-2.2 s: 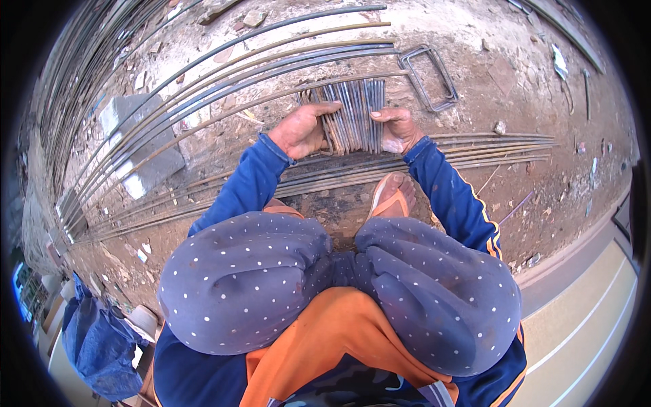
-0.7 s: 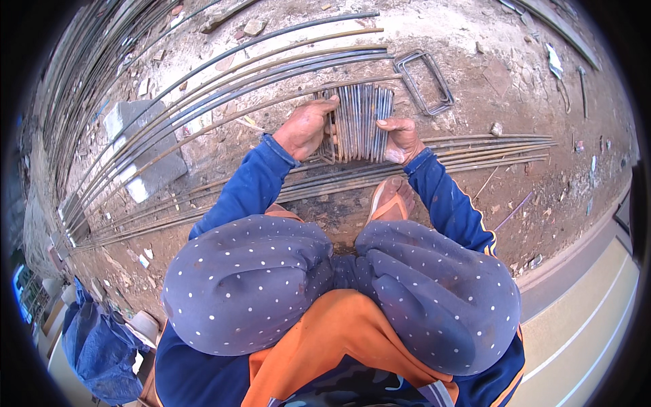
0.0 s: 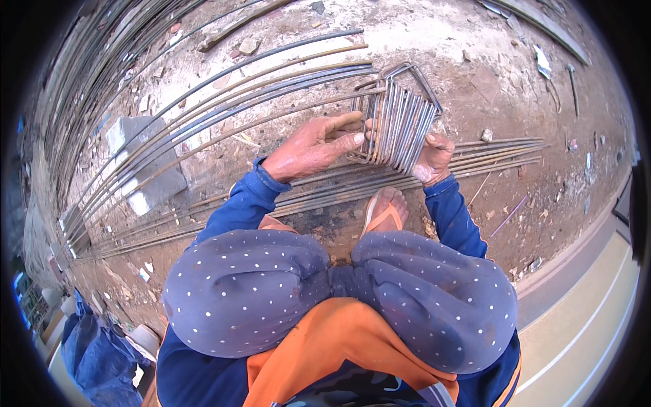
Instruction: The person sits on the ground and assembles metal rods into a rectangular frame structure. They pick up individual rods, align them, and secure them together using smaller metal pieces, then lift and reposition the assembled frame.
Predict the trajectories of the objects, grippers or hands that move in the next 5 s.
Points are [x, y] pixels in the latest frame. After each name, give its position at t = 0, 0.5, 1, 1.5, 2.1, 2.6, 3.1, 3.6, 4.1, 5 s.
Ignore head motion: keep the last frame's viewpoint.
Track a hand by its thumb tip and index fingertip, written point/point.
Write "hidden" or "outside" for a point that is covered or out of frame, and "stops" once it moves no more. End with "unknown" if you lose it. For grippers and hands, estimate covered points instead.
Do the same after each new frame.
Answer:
stack of rectangular steel stirrups: [395, 126] [412, 108] [409, 84] [397, 66] [377, 64] [369, 64] [358, 62] [353, 61] [348, 61] [345, 62]
bundle of long steel rebar rods: [209, 110] [209, 110] [203, 110] [195, 108] [191, 107] [188, 103] [118, 150] stops
left hand: [360, 136]/[357, 116] [327, 112]/[306, 37] [326, 120]/[307, 38] [325, 118]/[309, 39] [329, 121]/[307, 41] [327, 123]/[306, 41] [343, 66]/[312, 41] [313, 60]/[295, 45] [312, 33]/[291, 33] [314, 42]/[309, 42]
right hand: [430, 135]/[387, 111] [449, 121]/[411, 95] [450, 90]/[408, 65] [427, 65]/[409, 55] [408, 54]/[393, 51] [400, 52]/[382, 49] [391, 48]/[376, 43] [380, 42]/[341, 41] [365, 45]/[334, 47] [363, 34]/[341, 41]

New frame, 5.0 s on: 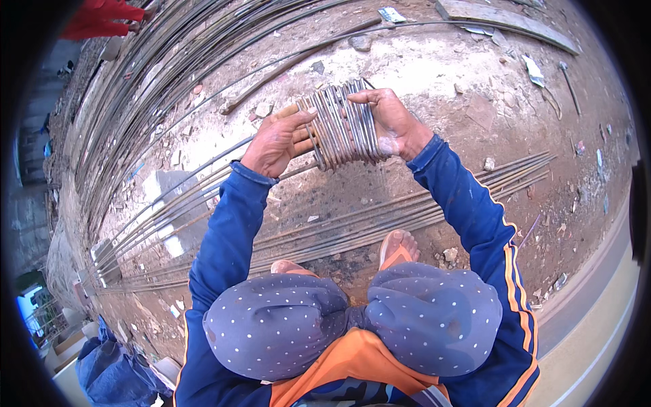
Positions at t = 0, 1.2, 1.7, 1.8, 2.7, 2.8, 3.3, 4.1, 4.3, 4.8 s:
stack of rectangular steel stirrups: [341, 124] [331, 134] [331, 137] [332, 138] [326, 138] [326, 138] [327, 137] [325, 139] [317, 140] [298, 146]
left hand: [312, 111]/[310, 107] [330, 101]/[325, 77] [350, 90]/[349, 92] [354, 90]/[350, 92] [359, 84]/[342, 93] [358, 85]/[342, 94] [359, 96]/[359, 93] [351, 94]/[344, 93] [341, 95]/[333, 93] [316, 108]/[318, 99]
right hand: [352, 97]/[334, 106] [330, 114]/[322, 118] [336, 116]/[331, 122] [336, 119]/[338, 129] [361, 132]/[363, 111] [361, 139]/[365, 115] [365, 137]/[364, 108] [370, 167]/[386, 136] [362, 169]/[384, 135] [346, 176]/[381, 144]

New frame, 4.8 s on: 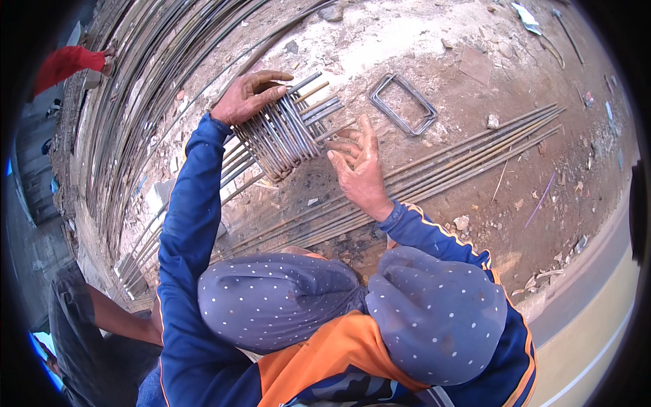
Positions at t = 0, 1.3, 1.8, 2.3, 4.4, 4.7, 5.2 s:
stack of rectangular steel stirrups: [277, 134] [284, 138] [276, 135] [284, 130] [250, 153] stops
bundle of long steel rebar rods: [234, 165] [178, 211] [174, 220] [167, 226] [178, 206] stops
left hand: [286, 93]/[289, 82] [305, 125]/[286, 81] [271, 152]/[238, 145] [277, 147]/[254, 134] [244, 177]/[244, 164] [249, 175]/[245, 160] [255, 174]/[249, 160]
right hand: [330, 156]/[364, 116] [332, 115]/[347, 91] [305, 126]/[306, 91] [306, 137]/[307, 100] [278, 157]/[280, 132] [274, 159]/[275, 132] [275, 160]/[277, 138]

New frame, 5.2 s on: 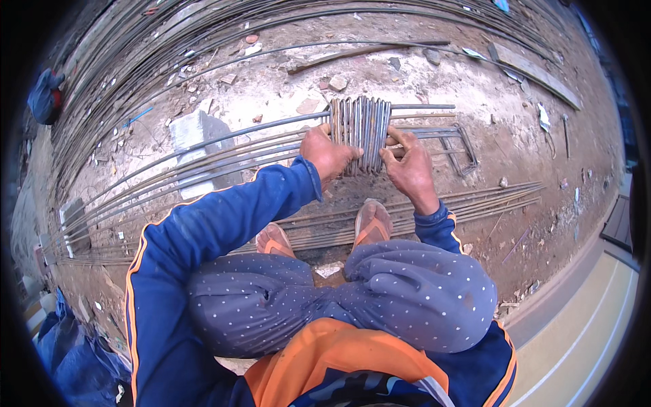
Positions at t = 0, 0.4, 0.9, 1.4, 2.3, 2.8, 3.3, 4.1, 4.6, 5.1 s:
stack of rectangular steel stirrups: [359, 132] [360, 134] [358, 142] [359, 141] [363, 145] [368, 143] [357, 140] [295, 154] [280, 154] [204, 174]
bundle of long steel rebar rods: [239, 151] [239, 151] [241, 151] [241, 152] [242, 154] [242, 156] [223, 160] [210, 164] [169, 178] [175, 175]
left hand: [356, 154]/[347, 139] [356, 157]/[347, 139] [354, 157]/[351, 152] [359, 164]/[355, 154] [365, 159]/[362, 157] [364, 158]/[362, 156] [355, 156]/[348, 155] [307, 161]/[307, 158] [288, 165]/[289, 158] [203, 176]/[208, 172]
right hand: [386, 151]/[391, 133] [414, 151]/[401, 152] [403, 151]/[389, 141] [392, 154]/[378, 142] [405, 155]/[405, 147] [415, 174]/[429, 161] [375, 161]/[375, 150] [462, 127]/[434, 96] [483, 121]/[450, 85] unknown

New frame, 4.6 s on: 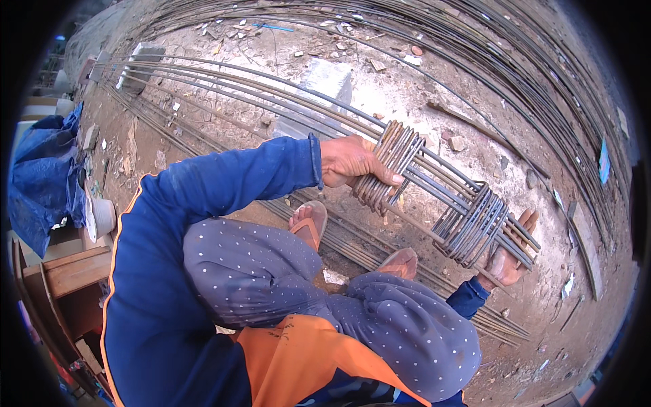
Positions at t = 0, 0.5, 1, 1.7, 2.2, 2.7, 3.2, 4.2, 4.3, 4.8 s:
stack of rectangular steel stirrups: [391, 165] [317, 125] [256, 96] [234, 93] [236, 94] [238, 94] [239, 95] [236, 99] [232, 90] [232, 90]
bundle of long steel rebar rods: [295, 102] [298, 103] [301, 104] [293, 106] [287, 108] [290, 107] [292, 109] [337, 134] [351, 139] [353, 136]
small bunch of rectangular steel stirrups: [472, 225] [472, 225] [472, 225] [472, 225] [472, 225] [472, 225] [472, 225] [472, 225] [472, 225] [462, 211]
left hand: [396, 180]/[396, 175] [316, 126]/[320, 126] [248, 93]/[252, 96] [230, 92]/[232, 95] [229, 93]/[232, 92] [237, 102]/[239, 95] [239, 94]/[233, 89] [244, 67]/[246, 58] [280, 69]/[282, 57] [453, 229]/[431, 226]

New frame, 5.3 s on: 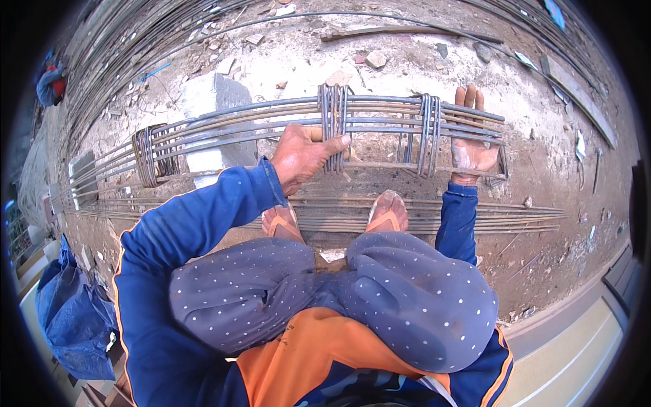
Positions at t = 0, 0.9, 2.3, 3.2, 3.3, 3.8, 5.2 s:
bundle of long steel rebar rods: [254, 122] [281, 119] [201, 132] [212, 126] [214, 125] [224, 130] [298, 140]
small bunch of rectangular steel stirrups: [334, 124] [237, 139] [213, 138] [157, 154] [157, 153] [163, 151] [174, 158]
left hand: [346, 141]/[343, 151] [241, 147]/[242, 152] [220, 149]/[226, 150] [158, 157]/[166, 157] [156, 156]/[164, 157] [161, 160]/[166, 163] [162, 165]/[162, 170]
right hand: [509, 136]/[477, 92] [499, 135]/[471, 99] [379, 93]/[337, 77] [385, 82]/[337, 66] [388, 83]/[338, 67] [385, 93]/[336, 78] [335, 184]/[322, 190]

